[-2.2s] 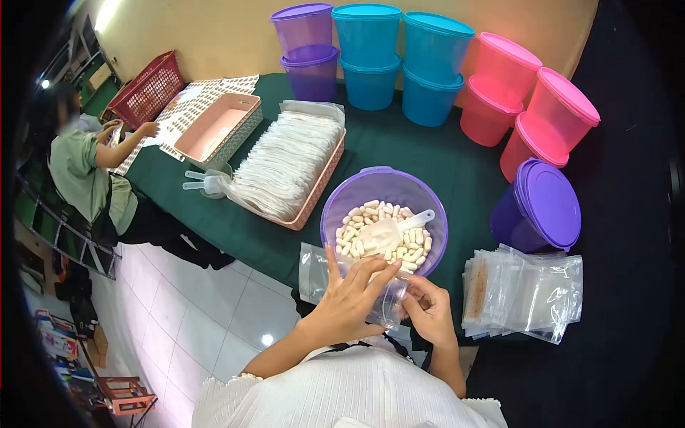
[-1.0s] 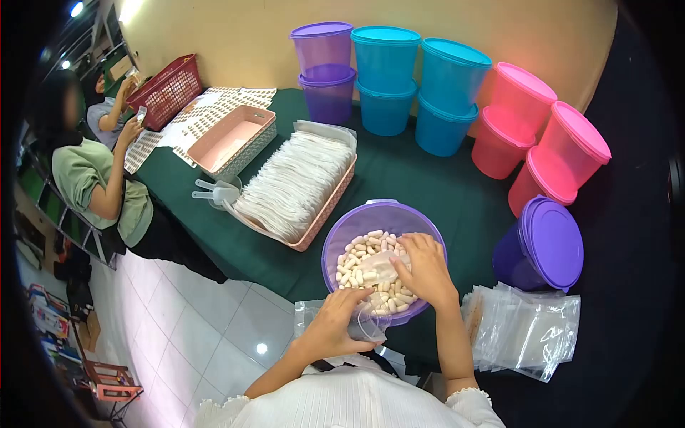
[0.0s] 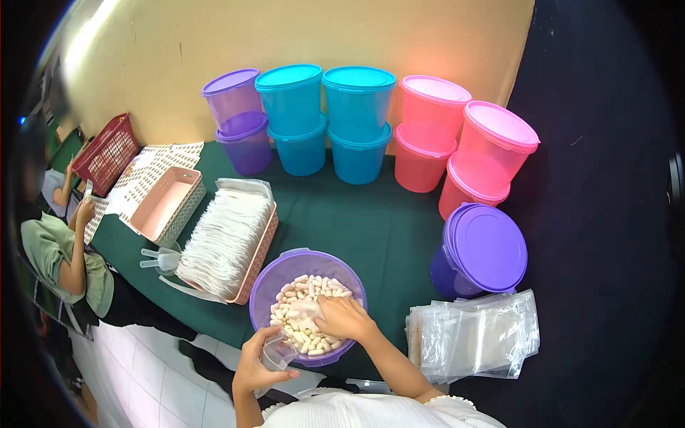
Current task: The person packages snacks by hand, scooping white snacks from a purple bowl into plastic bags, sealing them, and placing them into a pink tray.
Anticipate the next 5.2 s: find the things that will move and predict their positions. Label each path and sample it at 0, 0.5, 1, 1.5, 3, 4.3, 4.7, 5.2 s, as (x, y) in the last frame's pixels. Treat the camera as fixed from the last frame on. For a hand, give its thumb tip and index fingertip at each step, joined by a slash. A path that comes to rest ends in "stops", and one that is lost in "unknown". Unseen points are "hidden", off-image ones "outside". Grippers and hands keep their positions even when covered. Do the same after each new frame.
translucent plastic scoop: (307, 311) (305, 308) (312, 304) (306, 324) (304, 282) (302, 324) (292, 317) (285, 314)
clear zip bag: (276, 354) (270, 357) (257, 341) (242, 348) (295, 294) (208, 342) (249, 343) (253, 340)
left hand: (300, 376)/(280, 331) (292, 382)/(279, 332) (279, 361)/(260, 320) (267, 376)/(240, 321) (318, 315)/(283, 271) (219, 376)/(203, 312) (280, 364)/(248, 317) (282, 361)/(252, 316)
right hand: (315, 319)/(325, 305) (323, 307)/(325, 300) (330, 302)/(325, 299) (311, 320)/(320, 319) (311, 266)/(315, 250) (307, 320)/(317, 322) (301, 301)/(318, 307) (308, 308)/(317, 311)

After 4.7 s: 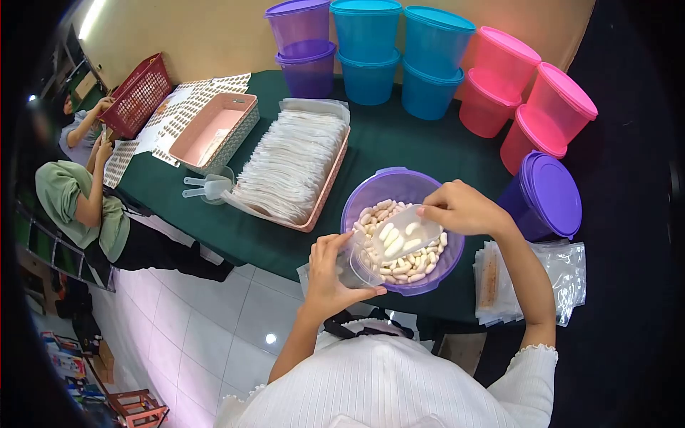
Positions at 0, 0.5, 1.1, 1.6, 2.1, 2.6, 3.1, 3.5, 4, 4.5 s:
translucent plastic scoop: (408, 232) (428, 221) (381, 242) (376, 238) (379, 238) (388, 224) (387, 239) (392, 254) (401, 220) (381, 233)
clear zip bag: (348, 267) (354, 264) (359, 250) (349, 257) (346, 257) (277, 232) (300, 246) (301, 247) (324, 237) (316, 241)
left hand: (383, 291)/(351, 235) (386, 288)/(360, 233) (381, 273)/(351, 227) (374, 280)/(350, 233) (370, 282)/(350, 230) (227, 208)/(295, 182) (262, 205)/(333, 206) (266, 210)/(335, 208) (336, 270)/(337, 207) (357, 273)/(346, 209)
right hand: (422, 213)/(434, 222) (455, 212)/(461, 217) (397, 254)/(405, 244) (397, 255)/(403, 244) (399, 251)/(402, 239) (411, 235)/(404, 212) (408, 247)/(396, 231) (411, 257)/(410, 248) (428, 224)/(423, 216) (418, 230)/(423, 222)

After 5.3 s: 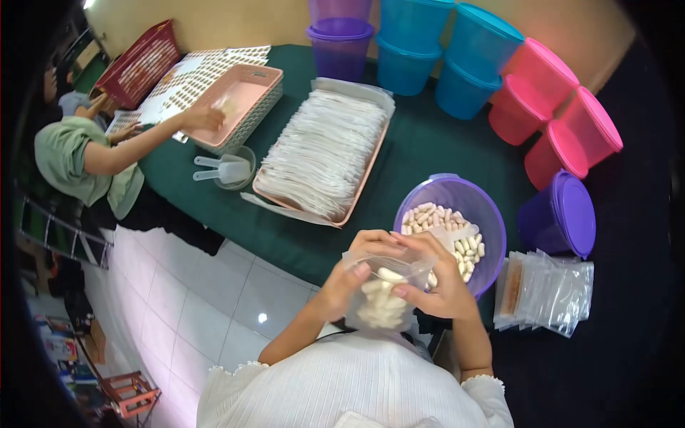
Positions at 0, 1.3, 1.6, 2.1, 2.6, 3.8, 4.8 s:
clear zip bag: (383, 289) (355, 273) (300, 241) (205, 217) (179, 211) (201, 199) (169, 167)
left hand: (368, 267)/(397, 253) (337, 272)/(336, 261) (272, 227)/(272, 215) (176, 190)/(172, 185) (146, 190)/(147, 187) (173, 176)/(173, 168) (145, 144)/(149, 139)
right hand: (399, 280)/(398, 250) (367, 279)/(356, 260) (286, 235)/(282, 214) (175, 186)/(173, 179) (157, 186)/(150, 182) (176, 172)/(176, 166) (152, 143)/(150, 136)

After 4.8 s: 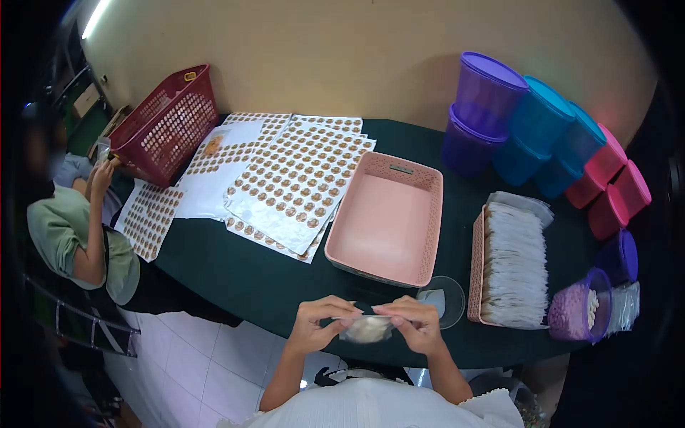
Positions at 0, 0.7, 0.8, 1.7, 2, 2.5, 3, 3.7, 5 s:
clear zip bag: (366, 327) (412, 266) (417, 251) (399, 238) (401, 243) stops
clear zip bag: hidden hidden hidden hidden hidden (514, 311) (546, 311) (581, 356) (594, 312)
left hand: (351, 319)/(355, 307) (418, 291)/(404, 259) (418, 287)/(404, 252) (381, 307)/(384, 294) (441, 326)/(449, 316) (464, 401)/(474, 395) (504, 395)/(506, 388) (586, 365)/(582, 369) (621, 303)/(622, 289)
right hand: (388, 322)/(380, 311) (452, 264)/(446, 250) (450, 259)/(448, 243) (410, 243)/(432, 221) (457, 302)/(469, 283) (526, 336)/(540, 325) (565, 338)/(566, 337) (597, 372)/(603, 368) (620, 318)/(621, 313)

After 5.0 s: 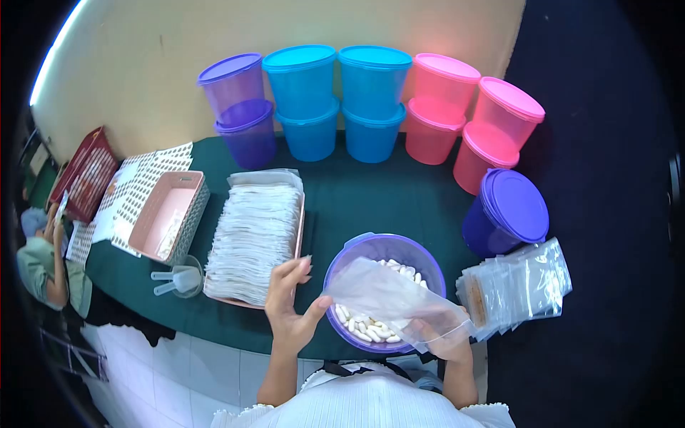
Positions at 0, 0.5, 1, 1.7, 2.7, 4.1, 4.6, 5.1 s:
translucent plastic scoop: (379, 290) (379, 290) (379, 290) (379, 290) (359, 278) (425, 247) (399, 264) (425, 240)
clear zip bag: (394, 303) (410, 306) (397, 315) (359, 337) (352, 338) (373, 284) (378, 291) (374, 284)
left hand: (331, 293)/(310, 265) (364, 314)/(353, 311) (330, 336)/(336, 337) (386, 360)/(361, 301) (375, 365)/(355, 305) (396, 306)/(361, 255) (397, 307)/(370, 265) (395, 303)/(361, 257)
right hand: (415, 322)/(412, 313) (426, 326)/(417, 313) (432, 299)/(423, 277) (382, 331)/(363, 315) (378, 276)/(365, 265) (445, 230)/(443, 241) (427, 249)/(435, 251) (448, 236)/(451, 232)

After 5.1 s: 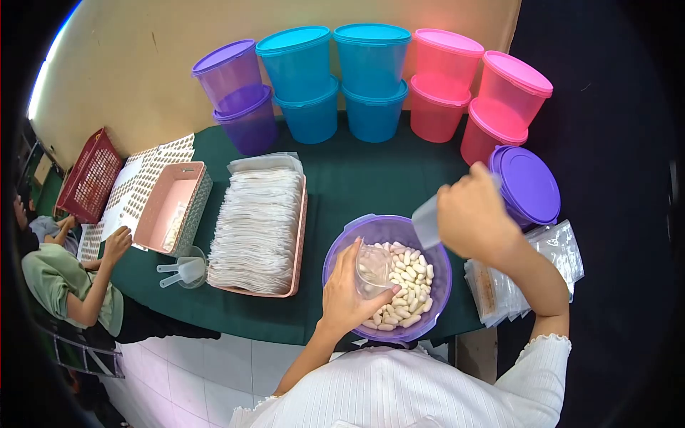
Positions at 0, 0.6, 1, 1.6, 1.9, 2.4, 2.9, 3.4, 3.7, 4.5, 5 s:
translucent plastic scoop: (428, 221) (422, 273) (394, 298) (410, 257) (405, 238) (398, 252) (424, 235) hidden hidden (378, 269) (378, 269)
clear zip bag: (374, 270) (374, 270) (366, 274) (357, 269) (363, 273) (372, 275) (355, 269) (359, 295) (405, 274) (431, 311) (335, 386)
left hand: (396, 290)/(359, 241) (394, 291)/(359, 243) (389, 293)/(349, 239) (381, 290)/(338, 242) (391, 294)/(350, 242) (394, 291)/(366, 246) (375, 288)/(343, 239) (305, 312)/(350, 248) (384, 323)/(344, 275) (386, 342)/(362, 319) (308, 394)/(299, 365)
right hand: (451, 218)/(454, 213) (428, 283)/(432, 280) (407, 292)/(411, 290) (427, 236)/(430, 244) (424, 215)/(431, 225) (436, 234)/(436, 231) (440, 226)/(439, 232) (381, 340)/(373, 305) (417, 322)/(422, 285) (461, 338)/(455, 293) (362, 395)/(350, 361)

